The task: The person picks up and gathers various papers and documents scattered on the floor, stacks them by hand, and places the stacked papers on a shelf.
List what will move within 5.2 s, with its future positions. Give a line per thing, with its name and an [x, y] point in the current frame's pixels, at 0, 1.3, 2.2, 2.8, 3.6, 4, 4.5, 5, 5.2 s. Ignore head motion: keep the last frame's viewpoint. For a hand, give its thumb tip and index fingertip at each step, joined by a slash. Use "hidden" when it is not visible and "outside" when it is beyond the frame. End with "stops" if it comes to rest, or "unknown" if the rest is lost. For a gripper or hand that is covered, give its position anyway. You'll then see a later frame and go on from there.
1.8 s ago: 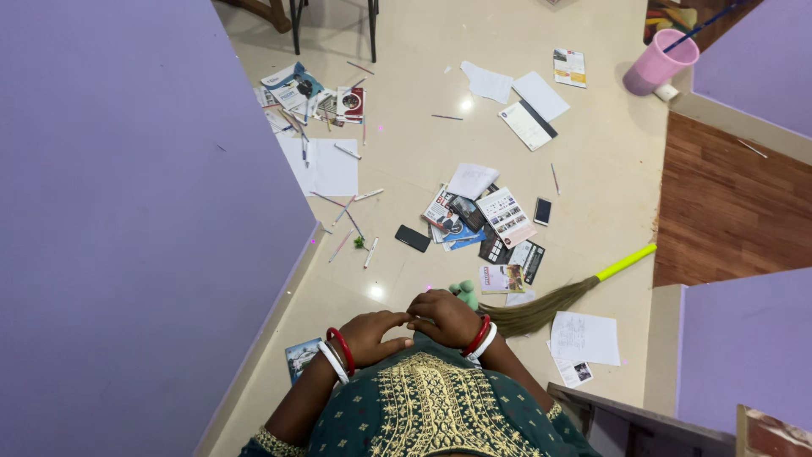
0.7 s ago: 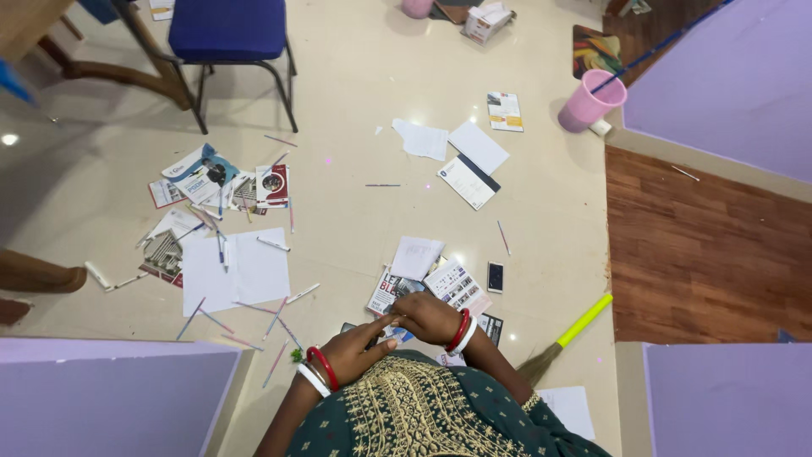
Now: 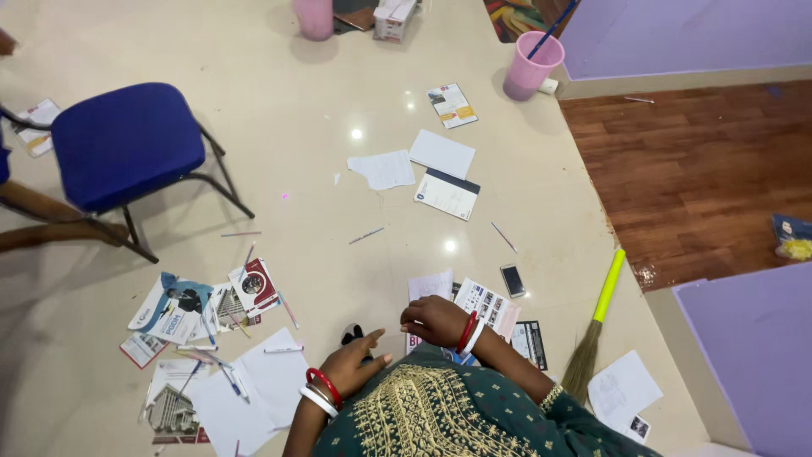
left hand: [390, 354]/[383, 325] [373, 86]/[369, 83] outside outside outside outside outside outside outside
right hand: [403, 329]/[404, 324] [401, 93]/[404, 94] outside outside outside outside outside [447, 9]/[445, 19] [452, 45]/[449, 48]

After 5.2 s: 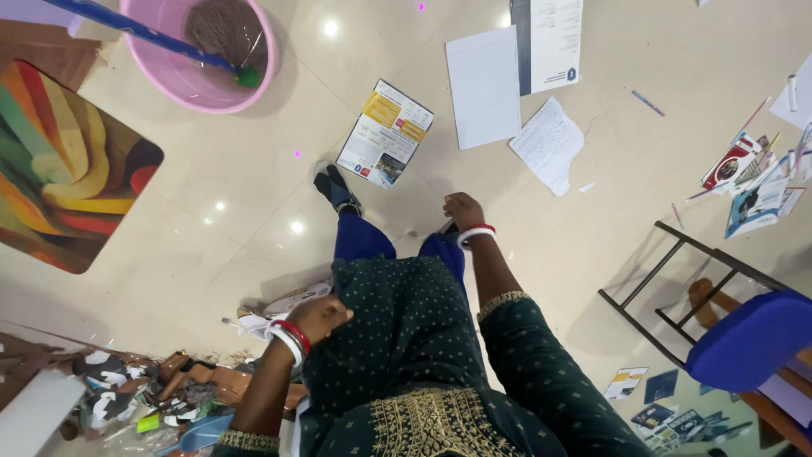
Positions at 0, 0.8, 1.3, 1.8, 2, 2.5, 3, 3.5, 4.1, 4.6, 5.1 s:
white and yellow brochure: [384, 133] [390, 132] [396, 136] [493, 203] [507, 208] [507, 163] [478, 96] [475, 91] [476, 107] [544, 105] [639, 77]
white lined notebook: [485, 86] [485, 86] [485, 86] [485, 86] [485, 86] [485, 86] [485, 86] [467, 49] [482, 58] [554, 11] hidden
left hand: [350, 314]/[339, 319] [360, 148]/[343, 139] [375, 163]/[360, 152] [425, 195]/[426, 196] [450, 195]/[447, 198] [487, 166]/[483, 163] [461, 115]/[455, 118] [456, 116]/[442, 116] [459, 127]/[445, 128] [521, 99]/[507, 102] [628, 56]/[606, 35]
right hand: [446, 196]/[443, 197] [415, 164]/[421, 156] [409, 161]/[415, 159] [508, 205]/[513, 194] [527, 212]/[527, 193] [548, 166]/[547, 157] [522, 97]/[525, 91] [514, 94]/[522, 84] [505, 119]/[507, 110] [583, 111]/[580, 96] [701, 93]/[696, 69]

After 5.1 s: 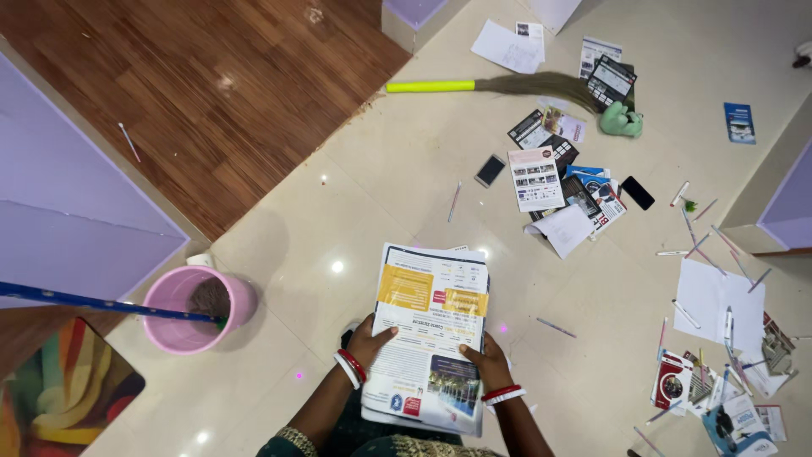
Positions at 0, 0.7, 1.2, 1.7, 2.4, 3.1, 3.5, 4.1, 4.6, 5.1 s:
white and yellow brochure: [426, 336] [398, 271] [431, 253] [502, 160] [527, 79] [591, 39] [702, 76] [720, 150] [724, 162] [746, 257]
left hand: [396, 329]/[392, 315] [339, 293]/[350, 251] [373, 261]/[386, 234] [447, 167]/[450, 144] [479, 82]/[480, 72] [565, 21]/[567, 20] [638, 58]/[658, 55] [692, 116]/[714, 121] [713, 87]/[752, 116] [719, 201]/[737, 222]
right hand: [461, 347]/[464, 330] [452, 289]/[453, 272] [486, 273]/[490, 256] [553, 176]/[553, 163] [561, 106]/[579, 89] [597, 77]/[617, 72] [665, 117]/[695, 117] [686, 168]/[700, 191] [628, 141]/[636, 184] [690, 231]/[700, 259]

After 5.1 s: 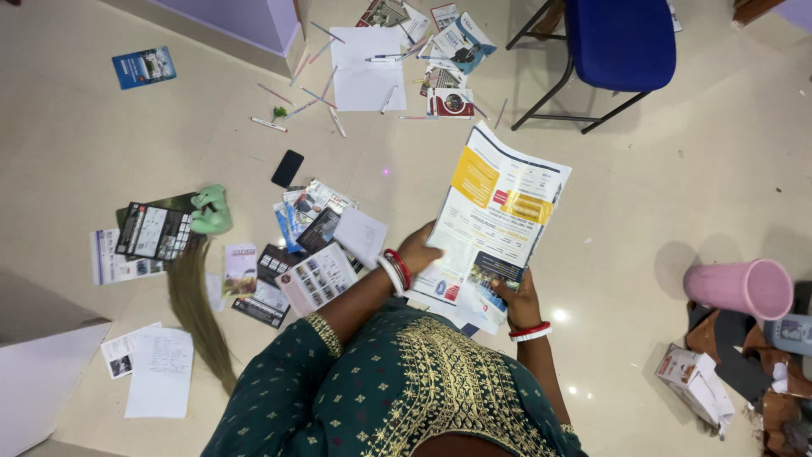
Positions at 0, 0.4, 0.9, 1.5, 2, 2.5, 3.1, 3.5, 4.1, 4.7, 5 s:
white and yellow brochure: [492, 226] [476, 130] outside outside outside outside outside outside outside outside outside
left hand: [443, 253]/[445, 221] [429, 187]/[423, 163] [326, 66]/[318, 49] [132, 15]/[109, 14] outside outside outside outside outside outside outside
right hand: [493, 283]/[504, 259] [500, 195]/[504, 166] [396, 54]/[391, 24] outside outside outside outside outside outside outside outside

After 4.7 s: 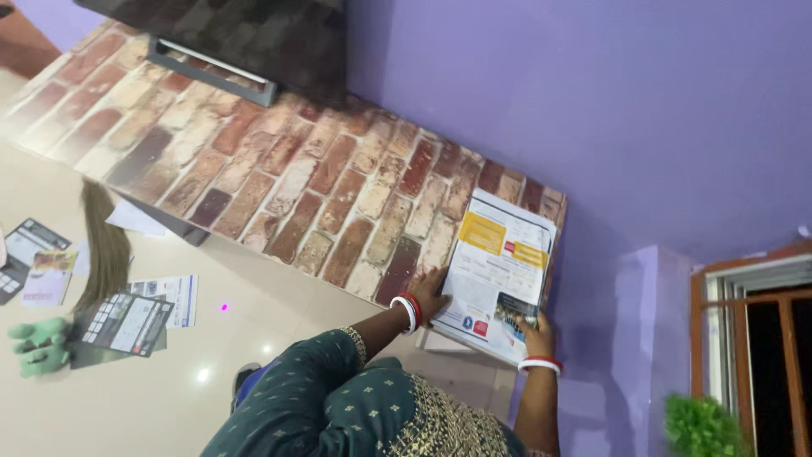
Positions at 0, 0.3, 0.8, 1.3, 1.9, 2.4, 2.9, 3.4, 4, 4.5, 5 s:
white and yellow brochure: [496, 275] [481, 273] [405, 311] hidden hidden hidden hidden hidden hidden hidden hidden
left hand: [450, 297]/[446, 264] [419, 293]/[424, 279] [123, 401]/[139, 384] outside outside outside outside outside outside outside outside
right hand: [515, 310]/[520, 296] [524, 302]/[553, 294] [209, 328]/[212, 312] outside outside outside outside outside outside outside outside

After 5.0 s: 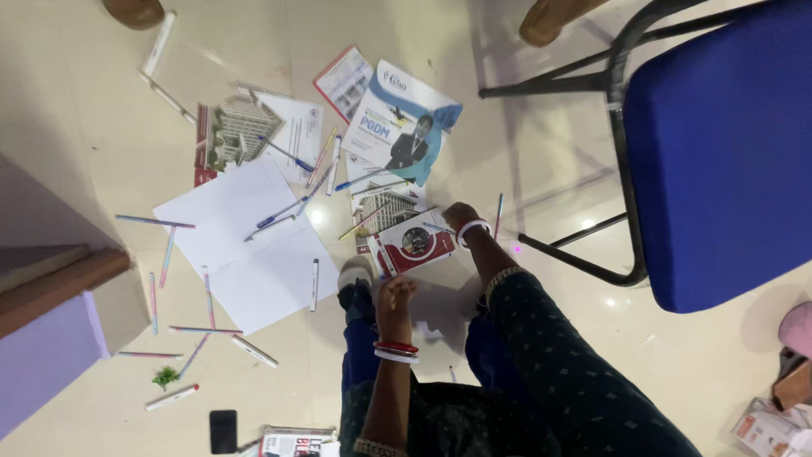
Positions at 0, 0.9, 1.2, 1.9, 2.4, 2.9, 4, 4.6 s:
blue and white PGDM brochure: [400, 123] [405, 116] [409, 178] [328, 346] [271, 369] [259, 374] [253, 393] [267, 369]
large white lined notebook: [247, 241] [247, 241] [247, 241] [247, 241] [260, 252] [265, 255] [292, 239] [304, 224]
left hand: [401, 288]/[400, 280] [383, 281]/[380, 271] [392, 296]/[386, 289] [347, 364]/[347, 360] [300, 379]/[306, 371] [293, 385]/[299, 375] [292, 407]/[299, 395] [296, 385]/[302, 376]
right hand: [441, 217]/[442, 218] [421, 156]/[435, 147] [454, 221]/[454, 203] [356, 219]/[363, 216] [312, 253]/[333, 234] [312, 255]/[325, 243] [348, 192]/[352, 186] [329, 225]/[349, 230]

